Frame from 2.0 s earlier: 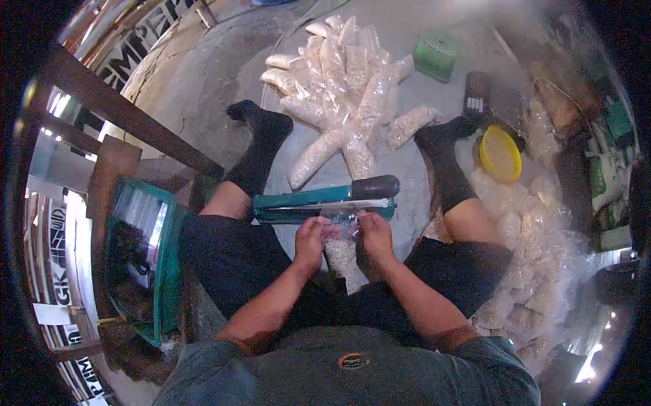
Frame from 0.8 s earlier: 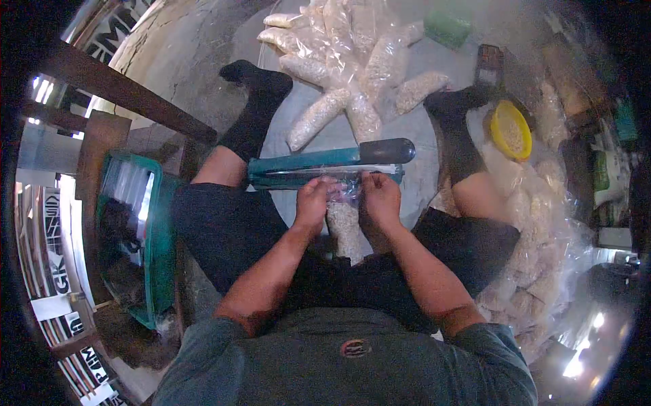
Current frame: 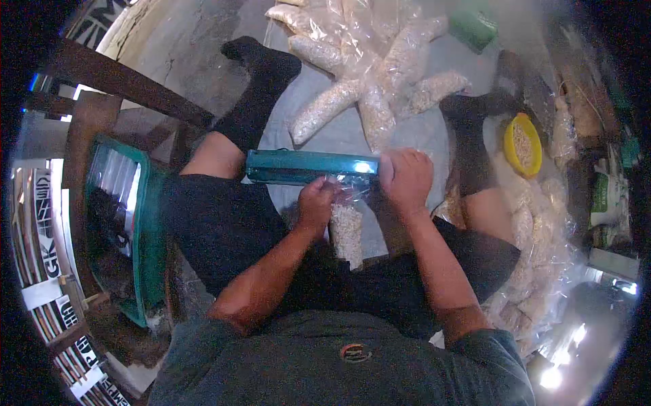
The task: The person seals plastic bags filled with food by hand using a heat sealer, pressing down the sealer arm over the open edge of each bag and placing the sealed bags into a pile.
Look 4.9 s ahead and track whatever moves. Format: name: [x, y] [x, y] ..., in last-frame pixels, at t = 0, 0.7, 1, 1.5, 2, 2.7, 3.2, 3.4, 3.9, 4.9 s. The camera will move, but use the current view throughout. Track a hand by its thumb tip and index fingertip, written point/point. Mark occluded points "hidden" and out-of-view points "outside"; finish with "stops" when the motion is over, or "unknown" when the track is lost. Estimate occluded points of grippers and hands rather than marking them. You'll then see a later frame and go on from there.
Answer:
clear bag of pale beans: [347, 229] [345, 219] [346, 217] [345, 224] [345, 226] [348, 228] [351, 246] [348, 248] [182, 341] hidden
clear bag of pale beans: [323, 110] [323, 110] [323, 110] [323, 110] [323, 110] [323, 110] [323, 110] [323, 110] [323, 110] [394, 234]
left hand: [333, 182]/[339, 184] [337, 188]/[343, 190] [340, 187]/[346, 191] [339, 188]/[344, 191] [340, 188]/[343, 193] [346, 205]/[353, 205] [345, 238]/[351, 233] [340, 266]/[338, 238] [198, 353]/[188, 332] [412, 247]/[412, 223]
right hand: [384, 159]/[390, 156] [385, 154]/[387, 148] [385, 154]/[387, 150] [385, 161]/[389, 159] [384, 166]/[393, 175] [340, 250]/[359, 224] [346, 265]/[362, 231] [347, 266]/[362, 231] [387, 78]/[382, 85] [455, 235]/[449, 225]

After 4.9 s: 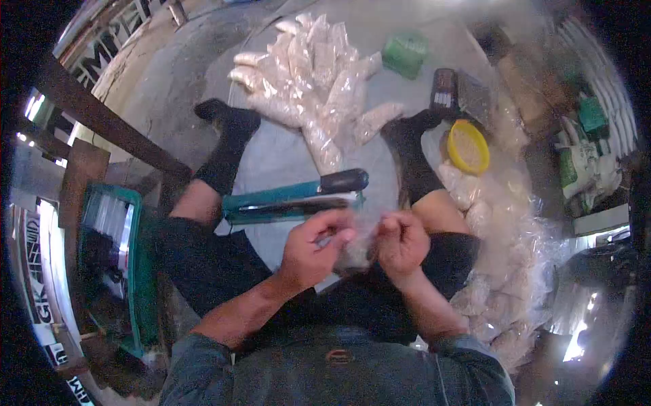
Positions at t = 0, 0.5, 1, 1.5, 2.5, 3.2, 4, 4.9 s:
clear bag of pale beans: [355, 249] [325, 276] [318, 270] [313, 250] [312, 251] [315, 261] [320, 258] [317, 251]
left hand: [351, 236]/[348, 218] [309, 269]/[303, 262] [308, 268]/[308, 253] [299, 221]/[310, 221] [295, 211]/[306, 214] [296, 216]/[306, 215] [308, 215]/[313, 217] [306, 213]/[314, 213]
right hand: [386, 221]/[383, 216] [349, 265]/[345, 262] [349, 269]/[342, 264] [329, 208]/[325, 210] [332, 171]/[337, 161] [336, 184]/[339, 180] [334, 183]/[338, 179] [331, 179]/[336, 175]

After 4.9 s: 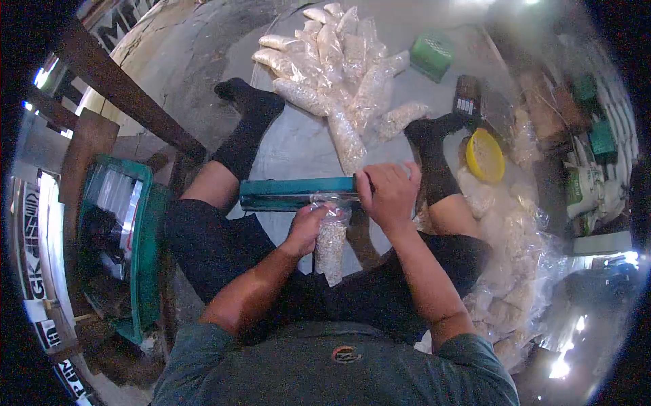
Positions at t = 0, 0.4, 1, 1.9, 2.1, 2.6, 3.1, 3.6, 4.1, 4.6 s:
clear bag of pale beans: [331, 244] [335, 248] [309, 248] [342, 270] [341, 269] [318, 262] [331, 260] [332, 257] [334, 258] [338, 256]
left hand: [330, 206]/[338, 206] [336, 221]/[344, 225] [327, 280]/[322, 251] [336, 242]/[346, 242] [335, 241]/[345, 242] [265, 245]/[307, 239] [313, 241]/[317, 232] [342, 260]/[344, 248] [340, 258]/[344, 252] [339, 254]/[342, 249]
right hand: [366, 175]/[372, 171] [339, 275]/[349, 251] [321, 271]/[324, 249] [348, 283]/[347, 267] [346, 283]/[345, 260] [339, 285]/[343, 278] [378, 294]/[377, 277] [345, 253]/[346, 240] [343, 259]/[345, 245] [349, 253]/[347, 249]

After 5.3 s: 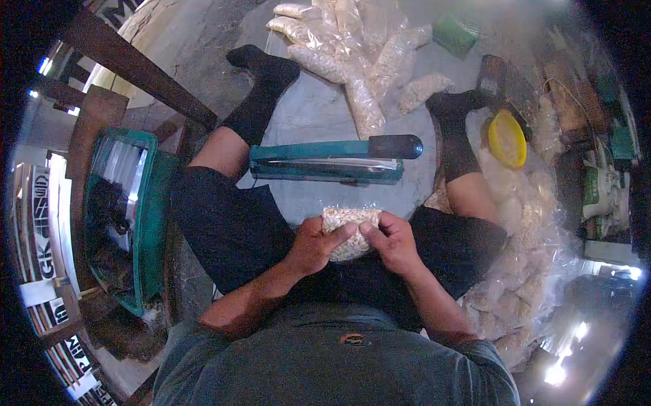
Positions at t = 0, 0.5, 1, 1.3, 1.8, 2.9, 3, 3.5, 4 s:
clear bag of pale beans: [350, 231] [350, 232] [350, 232] [336, 236] [184, 337] hidden hidden hidden hidden
clear bag of pale beans: [424, 91] [424, 91] [424, 91] [424, 91] [428, 90] [360, 246] [355, 254] [353, 256] [361, 248]
left hand: [350, 227]/[356, 224] [351, 229]/[357, 225] [352, 229]/[354, 226] [349, 263]/[350, 239] [154, 304]/[152, 304] [364, 227]/[354, 224] [356, 237]/[349, 233] [333, 234]/[329, 218] [338, 222]/[332, 211]
right hand: [362, 228]/[359, 222] [361, 226]/[358, 223] [363, 225]/[357, 223] [364, 235]/[361, 225] [418, 115]/[419, 101] [399, 251]/[401, 243] [392, 259]/[391, 251] [391, 268]/[393, 257] [410, 261]/[407, 252]

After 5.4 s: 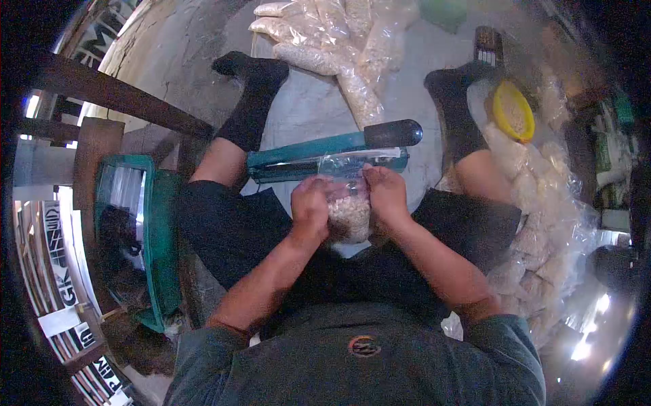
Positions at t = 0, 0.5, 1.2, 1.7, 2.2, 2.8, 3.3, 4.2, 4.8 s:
clear bag of pale beans: [348, 208] [345, 211] [350, 213] [350, 213] [351, 207] [353, 197] [349, 200] [350, 212] [361, 235]
left hand: [323, 178]/[333, 178] [321, 172]/[337, 174] [325, 168]/[340, 172] [328, 170]/[342, 174] [330, 173]/[344, 177] [337, 187]/[342, 187] [339, 171]/[348, 174] [339, 169]/[347, 170] [350, 204]/[361, 208]
right hand: [366, 168]/[360, 178] [362, 168]/[357, 182] [425, 149]/[419, 148] [371, 129]/[373, 121] [370, 133]/[375, 131] [370, 132]/[373, 131] [372, 132]/[376, 133] [411, 168]/[422, 157] [356, 271]/[347, 240]

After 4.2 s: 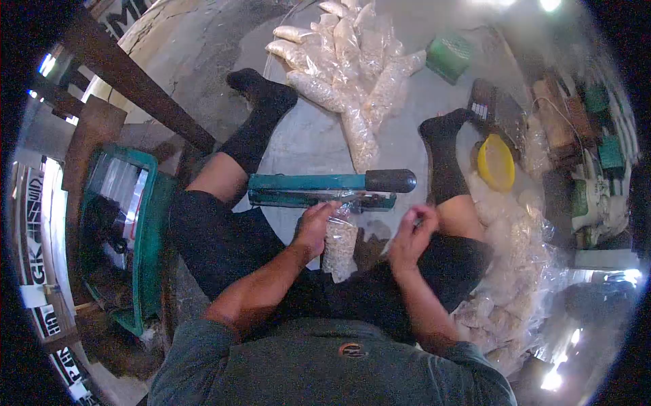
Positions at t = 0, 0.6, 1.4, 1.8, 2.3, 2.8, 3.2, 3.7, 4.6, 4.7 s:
clear bag of pale beans: [340, 244] [350, 266] hidden hidden hidden hidden hidden hidden hidden hidden
clear bag of pale beans: [389, 89] [389, 89] [389, 89] [406, 88] [379, 256] [352, 271] [351, 276] [360, 267] [340, 244] [340, 244]
left hand: [336, 204]/[341, 205] [346, 237]/[354, 242] [184, 335]/[185, 326] [228, 346]/[234, 349] [410, 285]/[395, 244] [333, 261]/[334, 256] [337, 266]/[338, 261] [355, 271]/[361, 262] [330, 198]/[344, 206] [331, 198]/[345, 207]
right hand: [402, 212]/[412, 203] [341, 297]/[334, 268] [394, 120]/[391, 109] [430, 87]/[428, 83] [400, 255]/[412, 253] [374, 271]/[380, 269] [381, 273]/[380, 263] [388, 252]/[382, 250] [398, 187]/[395, 188] [426, 169]/[425, 165]

